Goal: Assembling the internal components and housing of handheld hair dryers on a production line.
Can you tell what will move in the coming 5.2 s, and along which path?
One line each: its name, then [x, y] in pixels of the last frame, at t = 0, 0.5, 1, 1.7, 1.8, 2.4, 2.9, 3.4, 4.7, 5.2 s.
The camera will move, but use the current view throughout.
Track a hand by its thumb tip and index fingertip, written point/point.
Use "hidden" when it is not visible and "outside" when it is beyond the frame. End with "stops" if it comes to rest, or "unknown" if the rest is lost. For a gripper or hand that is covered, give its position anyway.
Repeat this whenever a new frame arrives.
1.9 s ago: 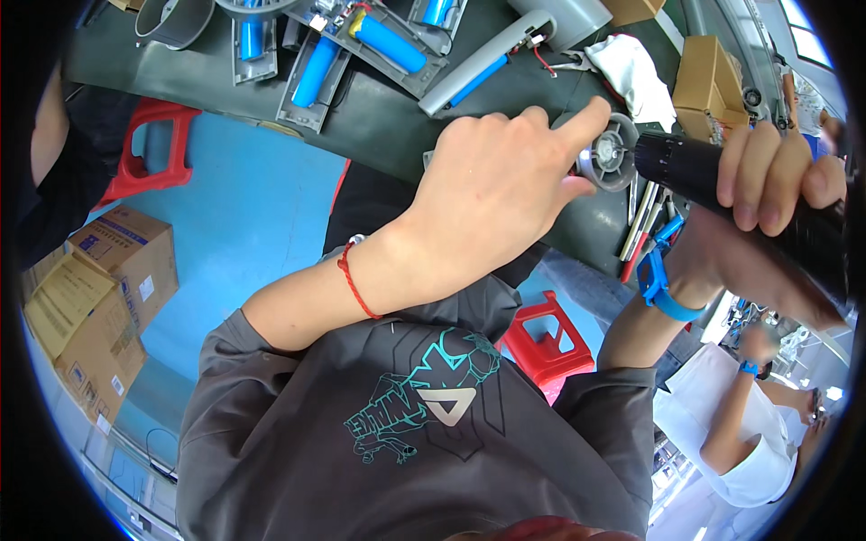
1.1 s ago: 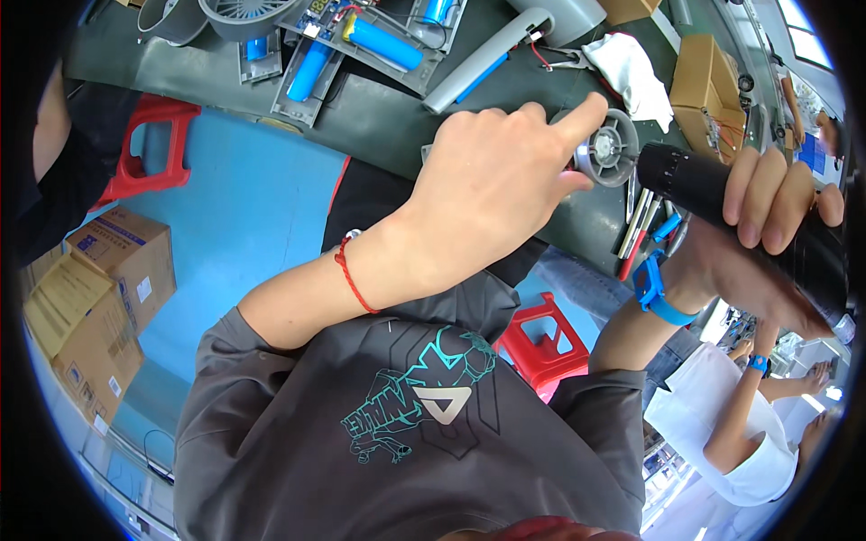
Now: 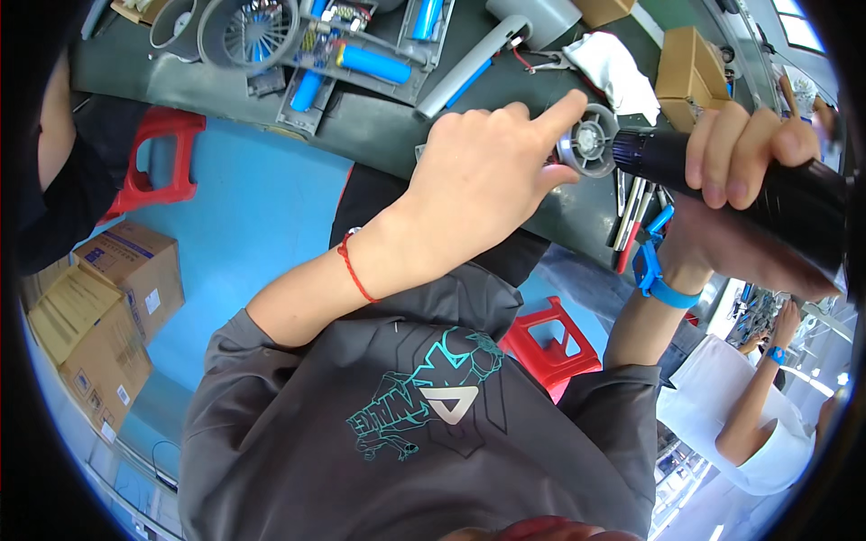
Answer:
black electric screwdriver: [731, 179] [716, 153] [684, 105] stops
grey dryer assembly with motor and blue battery: [563, 146] [569, 119] [489, 148] [362, 205] [360, 212] [689, 446] [733, 276] [745, 251] stops
grey dryer body with grille and blue battery: [309, 46] [309, 46] [302, 101] [587, 138] [581, 128] [554, 137] stops
grey cylindrical motor housing: [179, 27] [179, 27] [179, 27] [179, 27] [179, 27] [179, 27] [187, 23] [468, 162] [184, 30] [230, 14]
left hand: [557, 180]/[567, 109] [542, 150]/[579, 79] [499, 232]/[532, 191] [397, 258]/[410, 141] [405, 266]/[402, 131] [514, 283]/[557, 244] [206, 29]/[173, 19] [474, 198]/[481, 102] [215, 49]/[176, 8] [256, 32]/outside
right hand: [829, 325]/[796, 155] [780, 195]/[721, 103] [361, 130]/[320, 66] [567, 156]/[599, 142] [559, 152]/[604, 134] [701, 469]/[714, 463] [741, 279]/[717, 274] [704, 211]/[722, 184] [554, 66]/outside outside

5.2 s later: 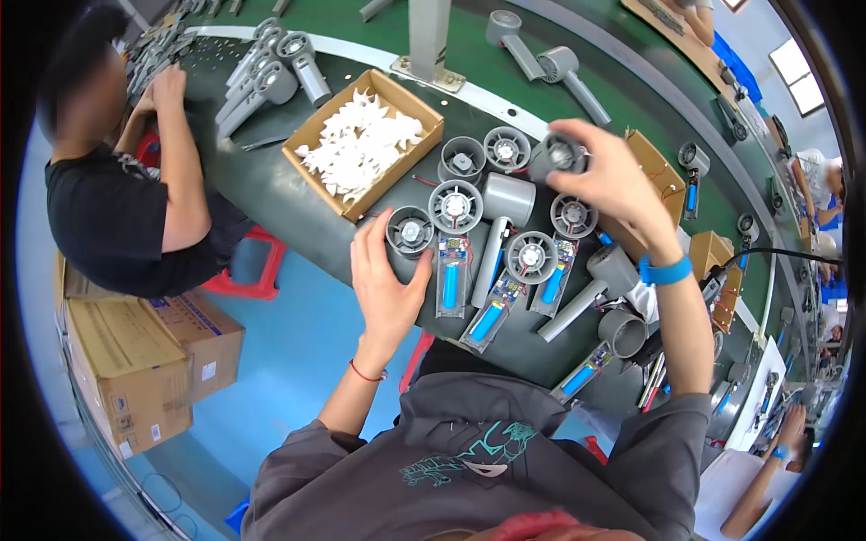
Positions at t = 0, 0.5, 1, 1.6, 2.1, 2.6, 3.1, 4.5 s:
grey cylindrical motor housing: [409, 234] [410, 230] [411, 226] [406, 200] stops
grey motor housing with white fan and red wire: [506, 150] [506, 150] [506, 146] [668, 280] [601, 385] [646, 353] [639, 341] [638, 346]
right hand: [560, 179]/[556, 131] [563, 153]/[565, 118] [533, 166]/[482, 127] [719, 271]/[645, 188] [590, 406]/[630, 348] [631, 361]/[650, 331] [637, 348]/[648, 308] [641, 360]/[638, 323]

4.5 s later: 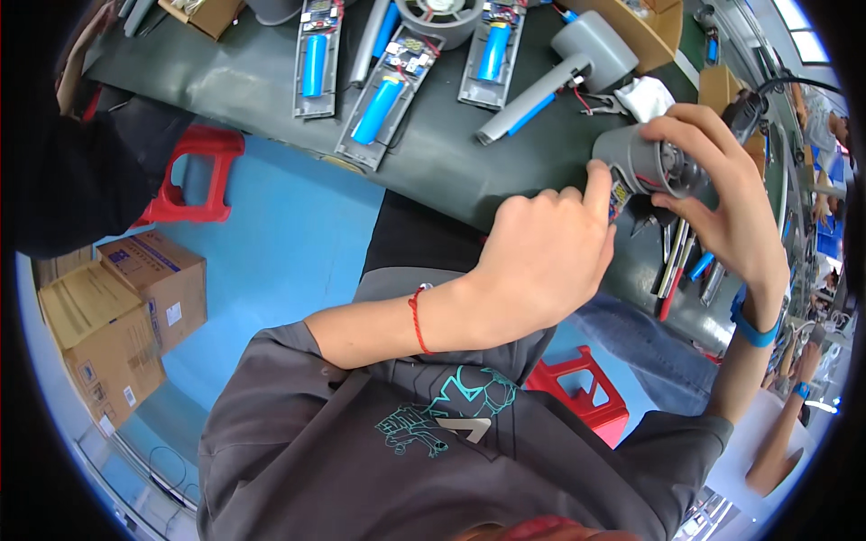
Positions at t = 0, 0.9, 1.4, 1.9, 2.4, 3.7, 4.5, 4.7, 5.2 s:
grey dryer body with grille and blue battery: [616, 189] [616, 195] [592, 267] [602, 272] [620, 282] [604, 295] [603, 293] [597, 291] [590, 291]
grey motor housing with white fan and red wire: [670, 165] [660, 166] [633, 182] [636, 187] [641, 214] [638, 226] [641, 220] stops
metal tweezers: hidden hidden hidden [694, 200] [639, 330] [626, 300] [629, 299] [619, 294] [603, 296]
left hand: [598, 231]/[589, 172] [616, 244]/[590, 167] [620, 208]/[628, 149] [626, 209]/[633, 155] [623, 282]/[656, 162] [622, 305]/[650, 182] [637, 284]/[651, 188] [629, 288]/[648, 182] [638, 283]/[638, 182]
right hand: [669, 209]/[658, 135] [657, 218]/[658, 129] [693, 252]/[708, 144] [672, 224]/[679, 218] [663, 341]/[654, 321] [637, 309]/[643, 311] [646, 303]/[647, 308] [632, 297]/[633, 298] [616, 283]/[601, 313]

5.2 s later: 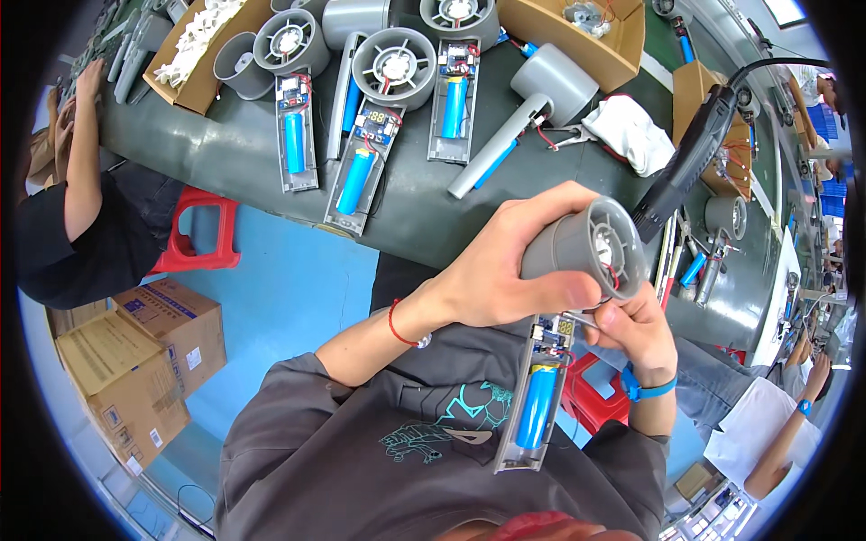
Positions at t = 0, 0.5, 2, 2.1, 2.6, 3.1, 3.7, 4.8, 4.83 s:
grey dryer body with grille and blue battery: [553, 327] [550, 333] [548, 346] [549, 345] [535, 366] [489, 424] [484, 436] [517, 455] [519, 455]
grey motor housing with white fan and red wire: [602, 249] [600, 263] [609, 289] [609, 288] [602, 325] [533, 375] [525, 383] [535, 391] [538, 391]
metal tweezers: [585, 319] [587, 330] [569, 347] [568, 346] [556, 361] hidden hidden hidden hidden
left hand: [595, 318]/[604, 210] [598, 314]/[611, 225] [587, 268]/[612, 250] [590, 266]/[611, 248] [584, 357]/[612, 281] [509, 431]/[554, 336] [496, 440]/[546, 350] [532, 447]/[567, 368] [533, 448]/[567, 370]
right hand: [595, 307]/[585, 334] [600, 327]/[598, 331] [585, 342]/[571, 355] [583, 344]/[570, 354] [577, 356]/[576, 379] [523, 403]/[531, 411] [521, 423]/[509, 430] [541, 417]/[526, 428] [543, 416]/[528, 429]

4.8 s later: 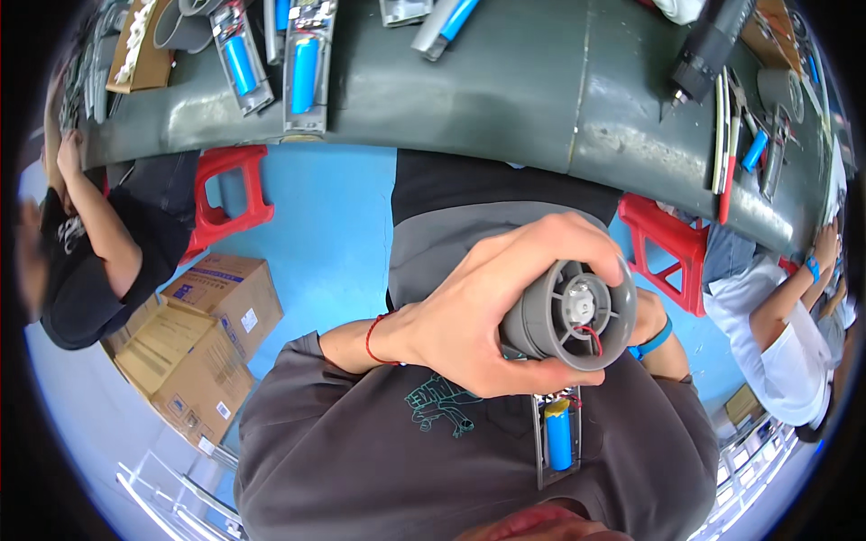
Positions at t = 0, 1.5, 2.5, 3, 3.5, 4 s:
grey dryer body with grille and blue battery: [555, 398] [538, 368] [648, 326] [650, 202] [641, 226] [638, 239]
grey motor housing with white fan and red wire: [579, 307] [592, 311] [678, 244] [658, 96] [666, 119] [671, 139]
metal tweezers: hidden hidden [657, 301] [644, 216] [642, 234] [646, 240]
left hand: [577, 384]/[617, 277] [580, 340]/[604, 243] [666, 319]/[692, 197] [680, 160]/[649, 42] [681, 222]/[666, 66] [677, 239]/[675, 80]
right hand: [592, 336]/[575, 353] [571, 364]/[584, 273] [669, 303]/[650, 298] [666, 219]/[661, 218] [664, 229]/[661, 254] [662, 238]/[653, 252]

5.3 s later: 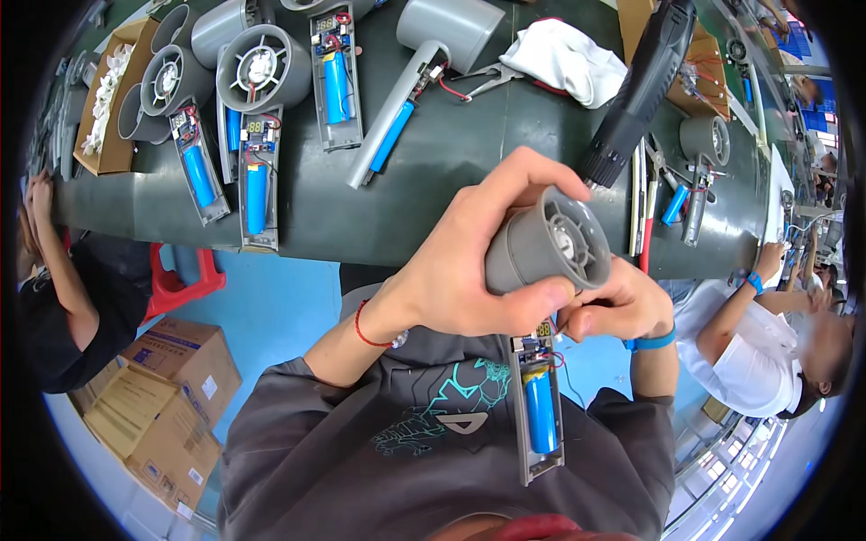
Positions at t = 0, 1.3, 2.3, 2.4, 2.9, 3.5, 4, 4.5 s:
grey dryer body with grille and blue battery: [533, 338] [532, 391] [532, 311] [534, 305] [507, 299] [509, 273] [497, 277] [514, 245]
grey motor housing with white fan and red wire: [564, 241] [581, 313] [523, 230] [521, 227] [483, 245] [484, 234] [464, 230] [496, 180]
metal tweezers: [562, 329] hidden [561, 293] [552, 293] [516, 312] [500, 342] [518, 344] [575, 257]
left hand: [555, 307]/[574, 190] [559, 429]/[600, 154] [546, 309]/[545, 171] [548, 302]/[540, 173] [497, 328]/[511, 205] [494, 308]/[516, 187] [489, 300]/[511, 195] [484, 240]/[541, 206]
right hand: [568, 337]/[567, 338] [558, 367]/[575, 256] [537, 312]/[537, 290] [526, 315]/[531, 292] [524, 298]/[535, 290] [505, 341]/[535, 309] [528, 334]/[550, 323] [543, 282]/[540, 280]

